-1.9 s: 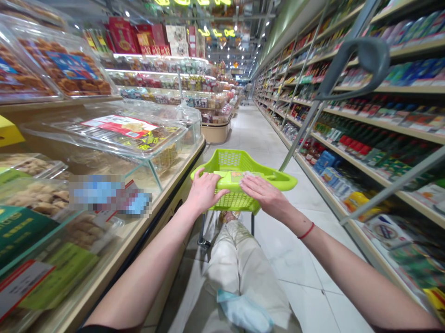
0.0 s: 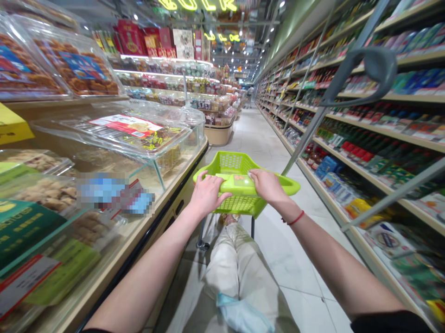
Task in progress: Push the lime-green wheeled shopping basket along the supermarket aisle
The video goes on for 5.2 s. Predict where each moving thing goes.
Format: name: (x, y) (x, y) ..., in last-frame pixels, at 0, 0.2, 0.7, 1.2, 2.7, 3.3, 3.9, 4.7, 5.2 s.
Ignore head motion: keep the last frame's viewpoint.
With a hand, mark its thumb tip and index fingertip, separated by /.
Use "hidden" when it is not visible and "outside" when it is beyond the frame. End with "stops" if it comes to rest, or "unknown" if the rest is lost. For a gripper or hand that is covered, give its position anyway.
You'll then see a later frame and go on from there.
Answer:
small white wipe: (250, 174) (248, 180) (241, 179) (235, 177) hidden (270, 178) (253, 178) (241, 178) (277, 183)
right hand: (252, 175)/(248, 175) (247, 193)/(240, 183) (235, 171)/(236, 176) (229, 193)/(223, 183) (225, 188)/(221, 179) (268, 191)/(263, 179) (253, 196)/(245, 184) (243, 191)/(234, 178) (283, 198)/(274, 184)

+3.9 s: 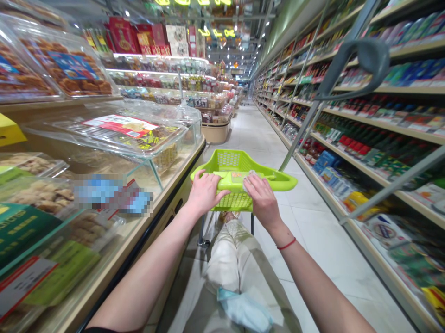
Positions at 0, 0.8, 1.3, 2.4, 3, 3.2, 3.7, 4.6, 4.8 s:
small white wipe: (250, 175) (237, 175) (274, 178) (263, 176) (239, 178) (230, 179) (251, 180) (238, 178) (235, 178)
left hand: (226, 189)/(221, 182) (226, 189)/(222, 182) (227, 190)/(222, 181) (225, 191)/(222, 182) (218, 192)/(219, 186) (222, 193)/(221, 183) (225, 194)/(222, 181) (218, 190)/(220, 181) (204, 189)/(208, 177)
right hand: (250, 192)/(242, 181) (240, 188)/(231, 176) (280, 193)/(270, 180) (273, 198)/(254, 190) (228, 201)/(216, 195) (239, 200)/(223, 194) (263, 197)/(246, 188) (229, 177)/(226, 170) (237, 188)/(230, 177)

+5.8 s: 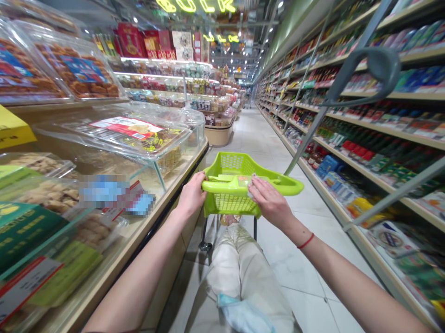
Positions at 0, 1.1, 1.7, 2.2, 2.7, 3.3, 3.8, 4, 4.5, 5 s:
left hand: (204, 189)/(209, 183) (202, 189)/(208, 181) (201, 190)/(207, 182) (227, 193)/(225, 184) (226, 191)/(225, 185) (233, 193)/(226, 185) (232, 192)/(226, 185) (232, 192)/(226, 185) (231, 192)/(225, 185) (225, 190)/(225, 186)
right hand: (256, 198)/(245, 186) (210, 180)/(212, 179) (257, 189)/(250, 180) (233, 184)/(230, 177) (224, 171)/(226, 175) (261, 183)/(258, 177) (247, 167)/(250, 174) (251, 176)/(249, 172) (240, 173)/(237, 176) (227, 186)/(223, 179)

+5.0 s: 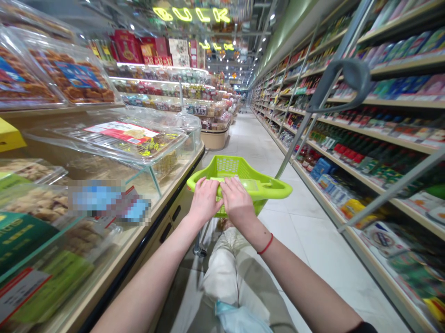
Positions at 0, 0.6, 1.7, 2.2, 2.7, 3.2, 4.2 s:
right hand: (223, 191)/(220, 183) (228, 175)/(230, 181) (247, 189)/(244, 183) (281, 188)/(272, 186) (227, 190)/(225, 182) (282, 187)/(276, 187) (245, 172)/(244, 177)

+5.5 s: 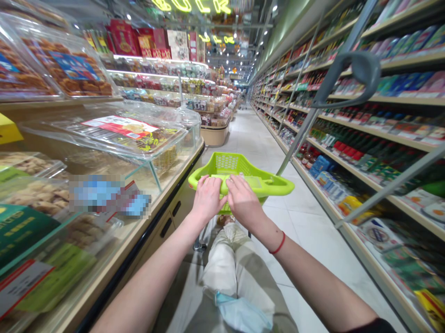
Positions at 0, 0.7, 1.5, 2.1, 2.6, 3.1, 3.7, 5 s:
left hand: (223, 192)/(223, 187) (224, 191)/(224, 187) (212, 192)/(213, 180) (206, 187)/(209, 178) (200, 190)/(209, 185) (201, 189)/(208, 186) (201, 190)/(210, 185) (216, 192)/(221, 184)
right hand: (230, 190)/(225, 179) (226, 175)/(226, 178) (228, 170)/(228, 174) (199, 190)/(195, 175) (245, 195)/(236, 179) (211, 196)/(205, 180) (262, 194)/(255, 178) (259, 190)/(252, 177)

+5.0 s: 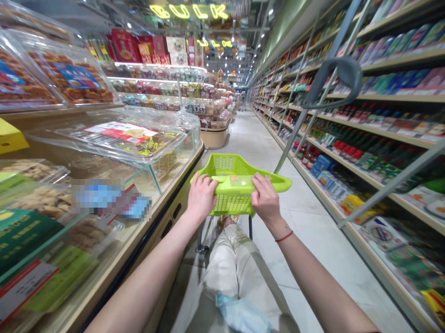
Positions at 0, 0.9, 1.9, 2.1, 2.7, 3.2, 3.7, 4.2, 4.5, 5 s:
right hand: (256, 190)/(249, 178) (252, 192)/(245, 179) (231, 187)/(228, 178) (219, 184)/(216, 178) (249, 179)/(245, 175) (231, 172)/(232, 178) (251, 176)/(247, 174) (232, 187)/(228, 180) (272, 186)/(268, 179) (226, 191)/(225, 180)

